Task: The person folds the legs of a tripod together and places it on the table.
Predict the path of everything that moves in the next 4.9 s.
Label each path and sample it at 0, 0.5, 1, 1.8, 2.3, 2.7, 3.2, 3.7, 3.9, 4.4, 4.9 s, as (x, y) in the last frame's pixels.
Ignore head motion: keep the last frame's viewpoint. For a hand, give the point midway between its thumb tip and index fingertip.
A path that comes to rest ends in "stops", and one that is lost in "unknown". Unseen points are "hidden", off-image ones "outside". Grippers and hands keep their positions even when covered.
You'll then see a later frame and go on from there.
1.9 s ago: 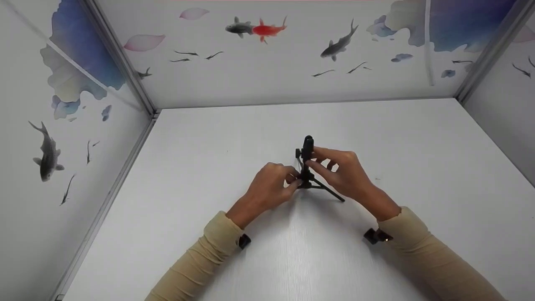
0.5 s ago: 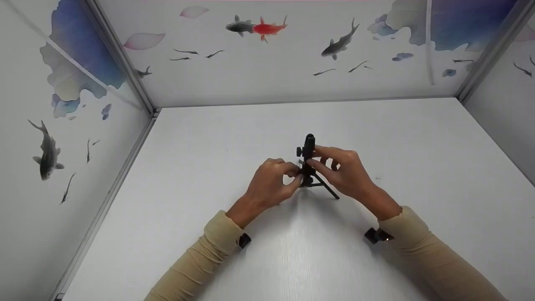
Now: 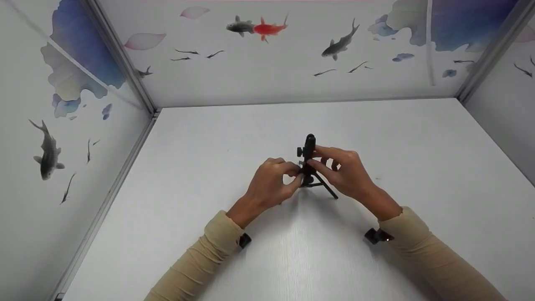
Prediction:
right hand: (312, 158) (312, 158) (312, 158) (313, 158) (313, 157) (313, 157) (313, 157) (322, 173) (316, 185) stops

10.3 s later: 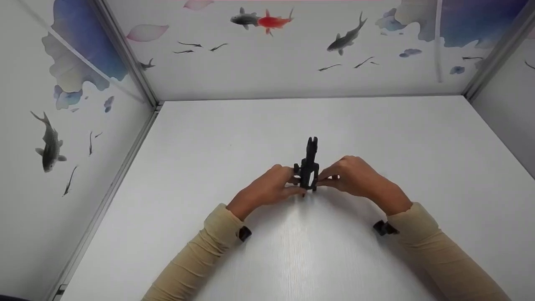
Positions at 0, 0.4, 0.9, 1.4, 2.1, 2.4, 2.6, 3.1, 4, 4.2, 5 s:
left hand: (315, 187) (314, 187) (313, 187) (312, 188) (313, 188) (313, 188) (313, 189) (313, 193) (316, 188) (309, 172) (313, 152)

